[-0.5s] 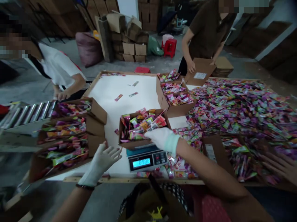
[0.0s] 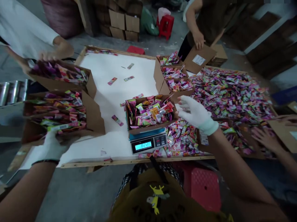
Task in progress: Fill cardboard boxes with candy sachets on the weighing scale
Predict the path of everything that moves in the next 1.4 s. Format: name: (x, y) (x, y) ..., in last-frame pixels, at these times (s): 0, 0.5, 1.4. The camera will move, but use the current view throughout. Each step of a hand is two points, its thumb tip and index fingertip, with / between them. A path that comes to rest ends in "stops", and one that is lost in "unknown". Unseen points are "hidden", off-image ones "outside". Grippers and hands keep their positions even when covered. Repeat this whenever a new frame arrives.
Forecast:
cardboard box of candy sachets: (65, 123) (66, 108) (66, 108)
right hand: (175, 112)/(176, 98) (154, 115)/(150, 111) unknown

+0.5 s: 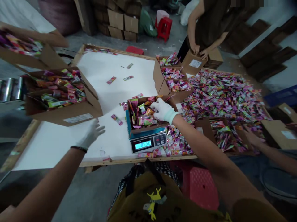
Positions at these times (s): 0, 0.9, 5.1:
cardboard box of candy sachets: (176, 88) (176, 88) (153, 119)
left hand: (99, 118)/(99, 122) (96, 137)/(95, 136) (101, 146)/(108, 146)

